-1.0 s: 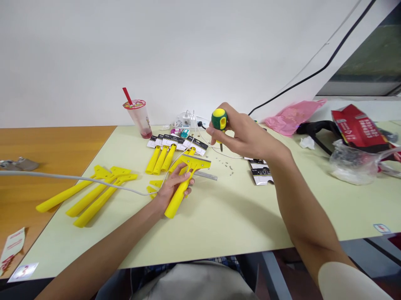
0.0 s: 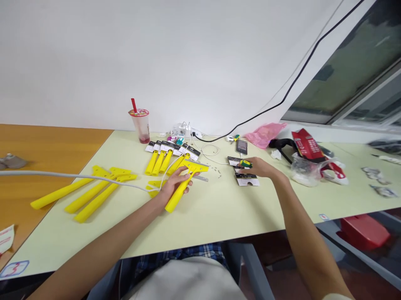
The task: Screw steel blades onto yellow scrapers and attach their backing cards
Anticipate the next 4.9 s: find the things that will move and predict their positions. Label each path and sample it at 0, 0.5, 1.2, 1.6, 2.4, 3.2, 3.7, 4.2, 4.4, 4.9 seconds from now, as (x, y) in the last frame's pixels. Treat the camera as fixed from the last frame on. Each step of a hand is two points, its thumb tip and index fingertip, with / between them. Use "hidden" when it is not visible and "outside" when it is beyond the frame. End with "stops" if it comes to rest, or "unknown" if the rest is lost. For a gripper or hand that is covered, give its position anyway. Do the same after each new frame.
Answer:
green and yellow screwdriver: (245, 164) (246, 168) (209, 169) (208, 175) (218, 170) (222, 169) (233, 167) (218, 172) (220, 171) (221, 172)
yellow scraper with blade: (182, 187) (181, 186) (194, 145) (205, 139) (204, 144) (210, 149) (214, 152) (209, 154) (211, 154) (209, 160)
black and white backing card: (247, 178) (238, 166) (204, 157) (202, 165) (202, 162) (208, 160) (219, 150) (215, 143) (211, 139) (209, 145)
left hand: (191, 175)/(187, 169) (190, 174)/(186, 169) (200, 137)/(190, 133) (212, 129)/(202, 127) (215, 138)/(205, 123) (218, 147)/(213, 144) (220, 146)/(214, 146) (215, 140)/(212, 140) (213, 147)/(213, 139) (204, 161)/(213, 135)
right hand: (238, 171)/(241, 167) (241, 171)/(242, 169) (215, 171)/(203, 165) (213, 177)/(201, 169) (212, 167)/(209, 165) (216, 164)/(214, 163) (225, 161)/(233, 149) (207, 166)/(204, 166) stops

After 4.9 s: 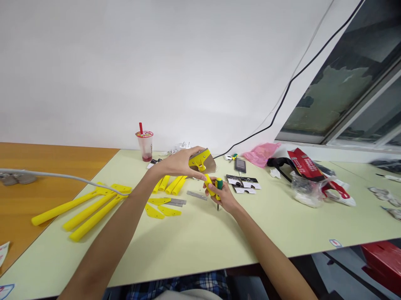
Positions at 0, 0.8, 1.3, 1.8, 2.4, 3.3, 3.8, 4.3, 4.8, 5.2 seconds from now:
green and yellow screwdriver: (219, 189) (221, 190) (222, 188) (221, 188) (224, 191) (220, 191) (219, 197) (212, 196) (200, 191) (216, 183)
yellow scraper with blade: (207, 177) (206, 177) (206, 175) (206, 175) (206, 175) (202, 175) (202, 183) (196, 184) (184, 178) (185, 179)
black and white backing card: (206, 162) (200, 159) (199, 157) (201, 157) (197, 156) (191, 160) (192, 164) (196, 168) (194, 169) (199, 172)
left hand: (202, 177)/(210, 153) (189, 159)/(192, 160) (189, 153)/(194, 156) (187, 151)/(194, 152) (190, 151)/(191, 149) (192, 153)/(195, 150) (195, 157)/(196, 151) (204, 168)/(201, 172) (203, 167)/(201, 168) (203, 182)/(207, 179)
right hand: (208, 184)/(205, 182) (209, 190)/(206, 186) (209, 187)/(206, 181) (209, 188)/(207, 180) (215, 185)/(209, 185) (208, 189)/(205, 186) (210, 196)/(201, 197) (200, 184)/(200, 190) (188, 185)/(190, 187) (208, 172)/(209, 175)

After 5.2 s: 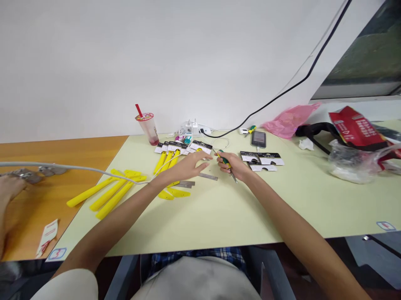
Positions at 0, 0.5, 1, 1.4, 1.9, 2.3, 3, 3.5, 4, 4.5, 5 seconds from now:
green and yellow screwdriver: (226, 163) (228, 159) (231, 160) (228, 156) (231, 152) (200, 169) (179, 171) (196, 160) (225, 155) (224, 158) (216, 159)
yellow scraper handle: (118, 197) (110, 196) (123, 198) (173, 225) (187, 178) (156, 162) (151, 160) (151, 160) (197, 184) (192, 197) (192, 200)
yellow plastic clamp plate: hidden hidden hidden hidden hidden (178, 194) (179, 190) (178, 167) (212, 154) (211, 157) (200, 161)
left hand: (209, 163)/(214, 159) (128, 189)/(123, 185) (130, 194)/(125, 197) (171, 237)/(165, 242) (190, 172)/(191, 171) (154, 153)/(155, 153) (145, 151)/(147, 153) (147, 152)/(149, 154) (204, 173)/(200, 174) (204, 187)/(205, 181) (210, 187)/(211, 183)
right hand: (215, 152)/(218, 154) (227, 146)/(225, 154) (232, 147)/(230, 153) (229, 146)/(230, 151) (237, 142)/(232, 148) (193, 165)/(195, 167) (176, 185)/(180, 179) (183, 172)/(195, 166) (209, 160)/(221, 158) (209, 160)/(222, 160) (199, 169)/(214, 165)

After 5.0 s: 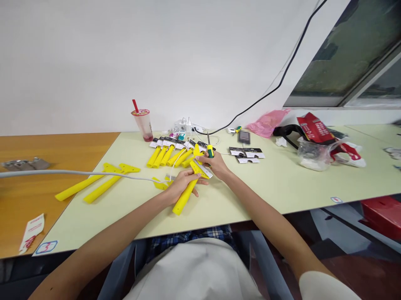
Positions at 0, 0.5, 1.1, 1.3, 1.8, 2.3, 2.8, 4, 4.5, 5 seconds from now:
green and yellow screwdriver: (210, 151) (206, 153) (217, 146) (217, 146) (212, 153) (211, 153) (213, 152) (212, 152) (204, 154) (203, 157)
yellow scraper handle: (189, 188) (186, 196) stops
yellow plastic clamp plate: (196, 152) (189, 156) (199, 150) (197, 152) (201, 155) (200, 152) (198, 149) (201, 159) (203, 165) (199, 165)
right hand: (195, 159)/(208, 157) (190, 162)/(204, 160) (201, 152)/(213, 151) (201, 152)/(213, 151) (202, 154)/(209, 150) (202, 151)/(203, 148) (202, 155)/(202, 147) (201, 148)/(207, 153) (194, 158)/(200, 161) (193, 159)/(200, 164)

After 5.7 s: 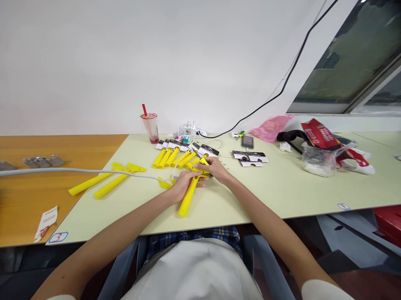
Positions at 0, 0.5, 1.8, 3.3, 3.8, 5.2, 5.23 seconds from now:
green and yellow screwdriver: (204, 161) (205, 160) (208, 157) (207, 159) (207, 159) (227, 147) (228, 146)
left hand: (205, 172)/(205, 169) (200, 169)/(203, 167) (207, 174)/(204, 173) (205, 173)/(204, 173) (206, 171)/(202, 174) (197, 163)/(194, 166) (196, 162)/(193, 165)
right hand: (194, 166)/(200, 168) (196, 162)/(201, 166) (200, 164)/(199, 158) (201, 166)/(197, 159) (200, 165)/(198, 159) (217, 146)/(219, 150) (218, 148)/(222, 151)

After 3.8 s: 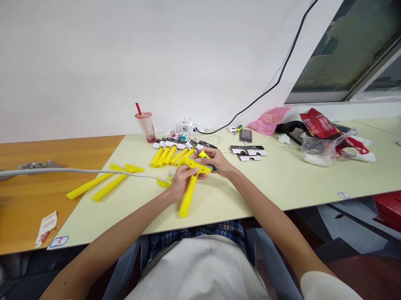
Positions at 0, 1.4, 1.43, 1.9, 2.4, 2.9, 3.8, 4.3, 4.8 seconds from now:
green and yellow screwdriver: (204, 156) (224, 142) (225, 142) (233, 154) (231, 158) (231, 152) (227, 159) (224, 156) (209, 167)
yellow scraper handle: (190, 191) (187, 183) (187, 182) (188, 181) (192, 187) (191, 185) (193, 194) (194, 196) (195, 197)
yellow plastic clamp plate: (197, 166) (192, 161) (192, 160) (189, 159) (197, 164) (195, 163) (204, 174) (208, 179) (208, 179)
left hand: (203, 168)/(199, 171) (194, 160)/(192, 163) (193, 160)/(191, 162) (192, 160)/(191, 158) (198, 166)/(201, 165) (196, 165)/(198, 164) (204, 176)/(208, 176) (209, 181)/(210, 182) (211, 180)/(211, 180)
right hand: (197, 163)/(195, 156) (213, 142)/(217, 145) (215, 144)/(219, 147) (225, 163)/(229, 161) (225, 167)/(228, 164) (223, 157)/(227, 157) (222, 168)/(225, 166) (215, 164)/(219, 163) (202, 174)/(203, 174)

